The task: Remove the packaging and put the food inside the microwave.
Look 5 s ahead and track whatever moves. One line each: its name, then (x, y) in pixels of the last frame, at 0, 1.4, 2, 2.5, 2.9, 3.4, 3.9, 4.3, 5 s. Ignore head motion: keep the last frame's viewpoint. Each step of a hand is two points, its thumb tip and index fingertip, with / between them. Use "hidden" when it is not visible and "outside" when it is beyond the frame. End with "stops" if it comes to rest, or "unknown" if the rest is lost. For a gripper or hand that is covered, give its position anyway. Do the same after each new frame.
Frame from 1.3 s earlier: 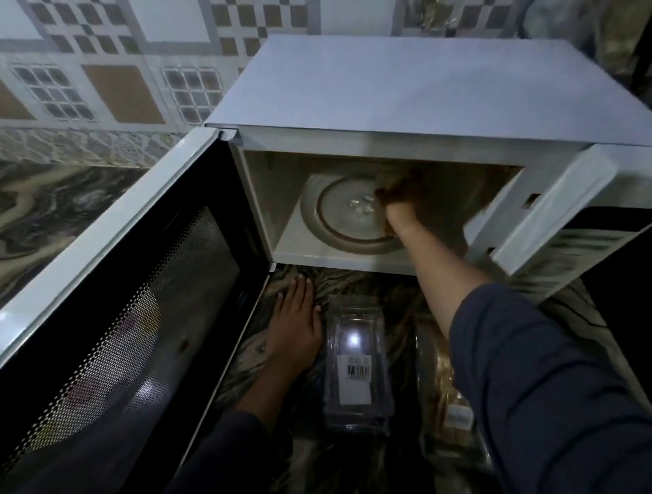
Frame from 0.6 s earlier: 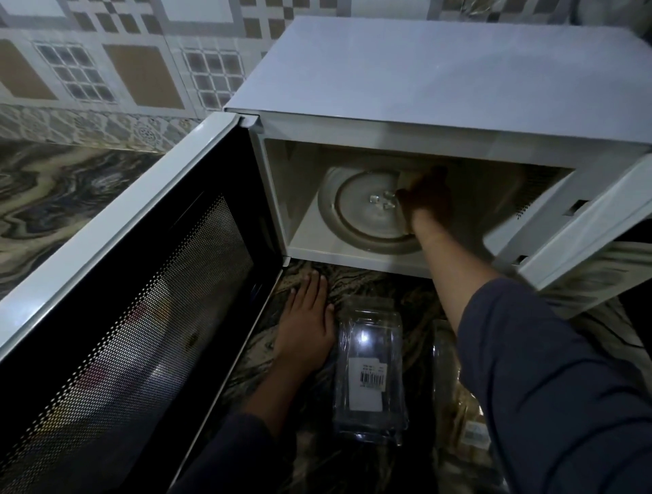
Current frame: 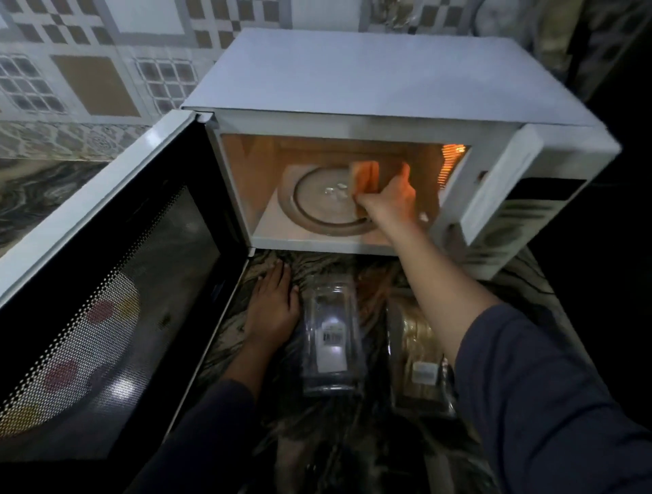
triangular sandwich: (420, 356) (420, 356) (420, 356) (420, 356) (420, 356) (418, 345) (446, 356) (508, 425) (535, 445)
clear plastic sandwich box: (420, 353) (428, 364) (433, 364) (439, 357) (438, 356) (429, 341) (435, 334) (432, 312) (436, 308)
left hand: (297, 286)/(287, 263) (398, 420)/(392, 399) (402, 416)/(405, 411) (452, 291)/(435, 267) (474, 275)/(481, 296) (468, 272)/(468, 313) (459, 281)/(468, 313) (456, 316)/(449, 307) (442, 376)/(430, 321)
right hand: (355, 192)/(396, 168) (423, 412)/(417, 419) (438, 385)/(432, 384) (470, 316)/(463, 311) (512, 346)/(513, 338) (401, 337)/(445, 312) (436, 333)/(460, 328) (511, 411)/(527, 404) (537, 434)/(561, 409)

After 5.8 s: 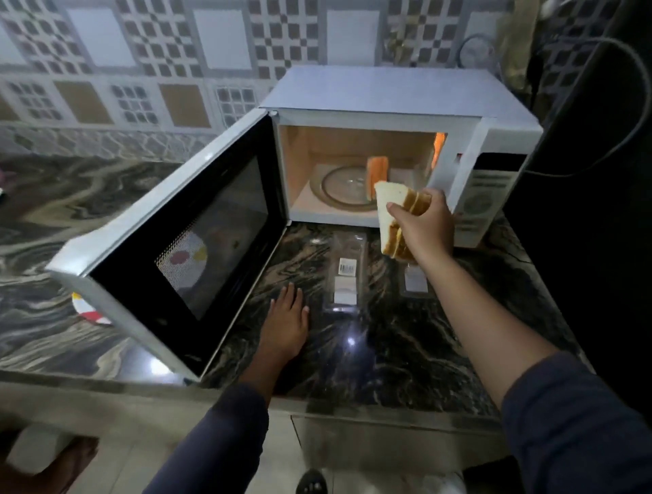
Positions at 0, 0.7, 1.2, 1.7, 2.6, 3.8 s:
triangular sandwich: (398, 218) (349, 174) stops
left hand: (305, 305)/(298, 284) (316, 248)/(311, 234) (314, 247)/(310, 229) (314, 247)/(310, 230) (314, 248)/(310, 231) (315, 257)/(322, 271)
right hand: (391, 199)/(417, 188) (355, 165)/(354, 171) (343, 162)/(364, 154) (339, 172)/(369, 153) (374, 174)/(382, 172) (367, 268)/(381, 257)

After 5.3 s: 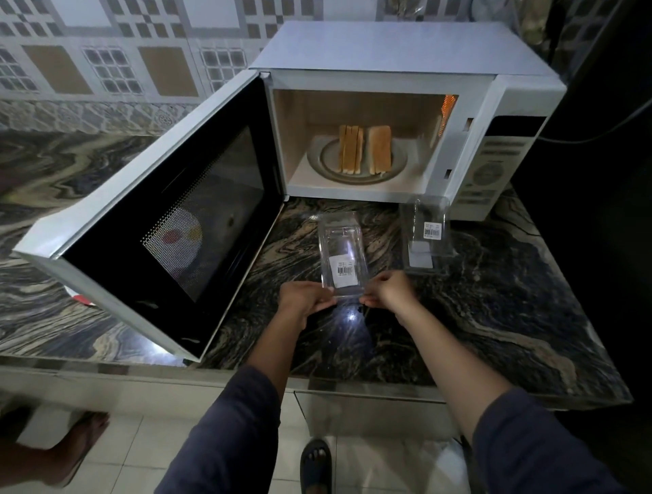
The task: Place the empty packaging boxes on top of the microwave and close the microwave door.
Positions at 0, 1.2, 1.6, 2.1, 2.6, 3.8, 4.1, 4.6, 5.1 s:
clear plastic sandwich box: (342, 257) (345, 256) (345, 256) (345, 256) (345, 256) (349, 251) (357, 260) (364, 243) (375, 43)
clear plastic sandwich box: (427, 235) (427, 235) (422, 240) (423, 244) (424, 246) (420, 256) (420, 262) (454, 251) (496, 33)
left hand: (335, 298)/(332, 292) (414, 244)/(399, 269) (407, 268)/(409, 273) (410, 278)/(413, 278) (412, 277)/(413, 278) (366, 265)/(336, 249) (369, 279)/(342, 250) (381, 266)/(347, 235) (388, 59)/(349, 40)
right hand: (366, 287)/(368, 285) (465, 245)/(462, 262) (444, 267)/(445, 268) (446, 276)/(447, 274) (450, 278)/(449, 278) (410, 259)/(438, 243) (413, 273)/(441, 248) (453, 266)/(486, 238) (498, 25)/(533, 1)

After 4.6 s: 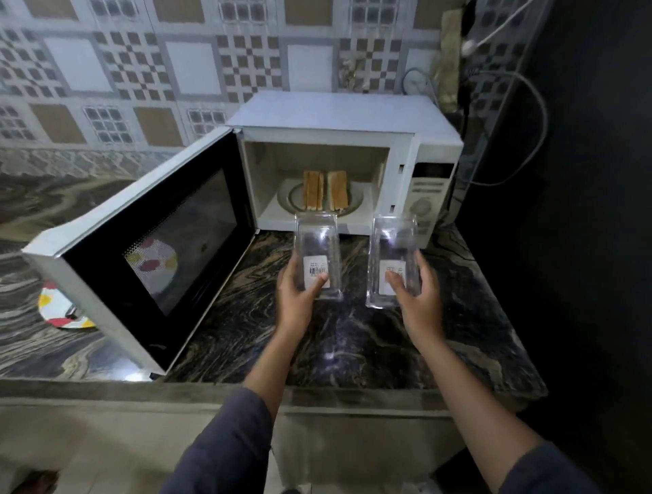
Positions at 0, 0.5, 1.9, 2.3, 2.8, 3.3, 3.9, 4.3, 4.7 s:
clear plastic sandwich box: (317, 256) (319, 100) (319, 84) stops
clear plastic sandwich box: (392, 261) (407, 94) (374, 87) stops
white microwave door with dark window: (168, 244) (168, 244) (168, 244) (168, 244) (209, 234) (289, 209) (313, 183) (311, 180) (311, 178)
left hand: (330, 273)/(303, 250) (327, 112)/(300, 98) (252, 32)/(225, 17) outside/(30, 201) (153, 271)/(180, 286) (364, 242)/(362, 236) (400, 194)/(401, 199) (398, 200)/(393, 218) (398, 197)/(393, 213)
right hand: (388, 271)/(415, 248) (402, 91)/(427, 76) (315, 94)/(322, 82) (83, 169)/(86, 153) (150, 225)/(140, 220) (372, 201)/(378, 179) (405, 160)/(424, 125) (406, 154)/(428, 127) (404, 153)/(426, 132)

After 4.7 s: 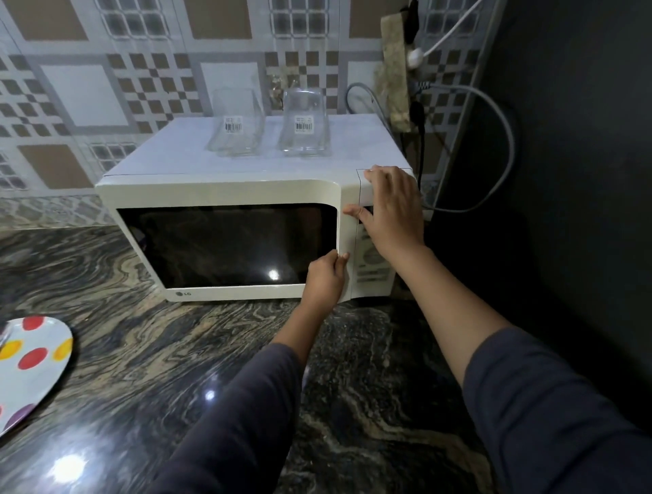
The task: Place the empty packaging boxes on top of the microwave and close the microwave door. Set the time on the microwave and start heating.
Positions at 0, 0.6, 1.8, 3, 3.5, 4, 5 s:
left hand: (345, 254)/(342, 273) (344, 256)/(338, 276) (346, 256)/(336, 277) (328, 326)/(315, 304) stops
right hand: (342, 207)/(369, 176) (371, 261)/(410, 220) (377, 258)/(397, 242) (379, 323)/(389, 302) stops

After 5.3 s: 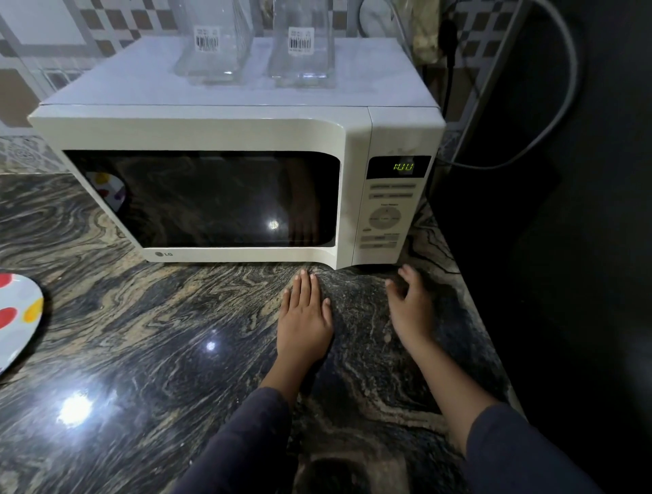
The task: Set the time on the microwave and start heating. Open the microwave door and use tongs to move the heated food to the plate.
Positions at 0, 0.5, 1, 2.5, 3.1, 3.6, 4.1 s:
white microwave door with dark window: (207, 193) (207, 193) (207, 193) (220, 209) (160, 269) outside outside
left hand: (325, 298)/(310, 271) (325, 300)/(311, 270) (327, 298)/(311, 273) (333, 244)/(328, 270) (307, 372)/(293, 337) outside outside
right hand: (388, 280)/(404, 263) (374, 247)/(401, 230) (385, 228)/(403, 212) (398, 138)/(410, 99) (260, 236)/(253, 225) outside outside

